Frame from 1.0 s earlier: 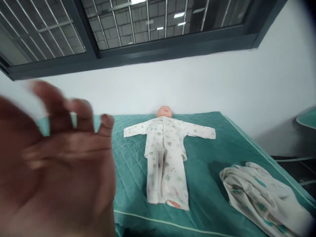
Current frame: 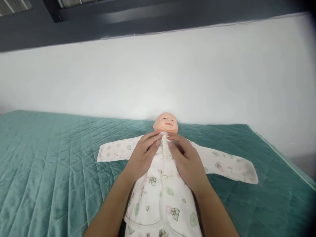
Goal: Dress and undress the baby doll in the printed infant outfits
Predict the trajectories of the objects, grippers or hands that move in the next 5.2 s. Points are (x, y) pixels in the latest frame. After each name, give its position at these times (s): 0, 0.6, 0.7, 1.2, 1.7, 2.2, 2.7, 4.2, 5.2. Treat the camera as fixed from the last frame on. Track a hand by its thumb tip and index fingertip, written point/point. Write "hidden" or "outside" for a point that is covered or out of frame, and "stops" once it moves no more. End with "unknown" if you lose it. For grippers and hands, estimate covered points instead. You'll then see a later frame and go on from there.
left hand: (159, 141)/(166, 136) (159, 142)/(168, 135) (160, 143)/(168, 137) (161, 155)/(167, 150) (164, 156)/(167, 154) (164, 166)/(169, 168) (162, 183)/(162, 182) (160, 181)/(160, 184) (162, 185)/(161, 182)
right hand: (171, 142)/(167, 139) (167, 145)/(160, 137) (168, 146)/(162, 137) (174, 171)/(168, 156) (172, 167)/(164, 157) (173, 172)/(173, 170) (167, 179)/(168, 177) (167, 177)/(168, 175) (164, 182)/(161, 187)

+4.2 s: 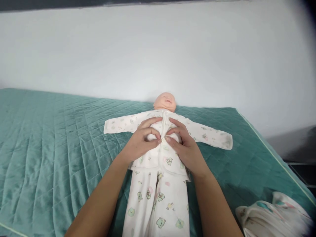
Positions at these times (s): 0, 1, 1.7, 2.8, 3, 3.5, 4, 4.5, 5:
baby doll: (161, 145) (161, 145) (161, 145) (161, 145) (161, 145) (161, 145) (161, 145) (162, 148) (166, 149)
printed infant shirt: (161, 144) (161, 143) (190, 141) (189, 132) (189, 140) (193, 145) (132, 144) (134, 142) (136, 142)
left hand: (161, 140)/(161, 142) (162, 142)/(162, 141) (126, 114)/(130, 116) (139, 123)/(145, 116) (137, 123)/(143, 114) (128, 121)/(135, 114) (129, 121)/(134, 115) (129, 120)/(133, 116) (126, 121)/(131, 114)
right hand: (167, 136)/(168, 136) (165, 140)/(162, 143) (201, 126)/(199, 126) (187, 129)/(183, 120) (187, 124)/(183, 120) (196, 124)/(193, 125) (147, 113)/(146, 111) (133, 124)/(136, 121) (136, 122)/(140, 116)

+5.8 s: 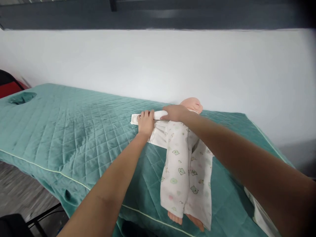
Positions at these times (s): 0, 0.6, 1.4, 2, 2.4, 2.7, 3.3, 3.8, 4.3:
baby doll: (184, 142) (181, 141) (180, 140) (171, 131) (170, 128) (171, 128) (171, 126) (163, 125) (167, 128)
printed infant shirt: (159, 134) (155, 133) (209, 139) (209, 145) (209, 144) (210, 144) (209, 144) (206, 139) (214, 138)
left hand: (152, 118)/(153, 112) (147, 118)/(148, 110) (170, 117)/(173, 112) (202, 127)/(201, 122) (203, 125)/(204, 122) (208, 125)/(207, 123) (204, 127)/(206, 124) (193, 117)/(196, 113) (205, 125)/(206, 121)
right hand: (161, 117)/(165, 114) (178, 109)/(174, 110) (213, 127)/(210, 124) (214, 129)/(211, 125) (218, 129)/(214, 127) (219, 129)/(214, 127) (217, 128)/(214, 127) (219, 128)/(220, 127) (238, 126)/(239, 121)

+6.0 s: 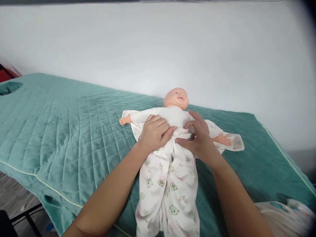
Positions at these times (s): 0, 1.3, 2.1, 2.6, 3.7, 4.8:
printed infant pants: (168, 181) (166, 185) (166, 187) (170, 172) (168, 174) (167, 178)
left hand: (174, 127)/(164, 135) (156, 131)/(150, 143) (158, 159)/(153, 146) (166, 146)/(160, 133) (164, 165)/(159, 162) (158, 180)/(157, 181)
right hand: (175, 137)/(187, 130) (186, 159)/(191, 163) (185, 163)/(195, 170) (189, 152)/(192, 154) (189, 155)/(190, 150) (186, 173)/(189, 177)

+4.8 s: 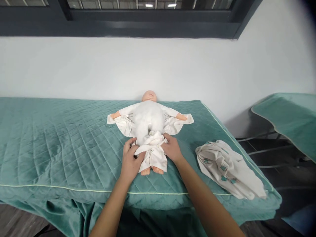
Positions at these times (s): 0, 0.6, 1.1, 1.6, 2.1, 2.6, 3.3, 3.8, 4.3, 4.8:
printed infant pants: (152, 153) (152, 151) (152, 152) (151, 155) (152, 160) (154, 157) (152, 166) (139, 150) outside (123, 157)
left hand: (142, 150)/(142, 151) (142, 150)/(141, 150) (141, 149)/(140, 150) (140, 161)/(139, 162) (143, 177)/(139, 169) (140, 163)/(141, 157) (100, 208)/(123, 163) (87, 62)/(82, 90) unknown
right hand: (159, 140)/(162, 143) (158, 147)/(160, 150) (152, 178)/(158, 154) (151, 171)/(156, 160) (154, 170)/(158, 163) (167, 166)/(164, 163) (170, 175)/(160, 162) outside/(196, 42) unknown

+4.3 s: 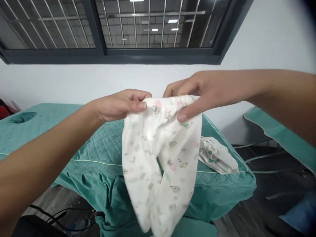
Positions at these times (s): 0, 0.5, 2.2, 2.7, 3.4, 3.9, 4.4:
baby doll: (155, 117) (155, 117) (106, 115) (109, 115) stops
printed infant shirt: (172, 123) (172, 123) (172, 123) (154, 122) (161, 129) (114, 149) outside
printed infant pants: (160, 155) (142, 138) (132, 145) (131, 152) (164, 127) (107, 156) outside
left hand: (154, 111)/(144, 111) (135, 110)/(125, 113) (100, 116)/(99, 119) (138, 130)/(141, 124) (160, 123)/(162, 115) (105, 155)/(105, 148) outside
right hand: (187, 73)/(185, 102) (148, 119)/(149, 124) unknown

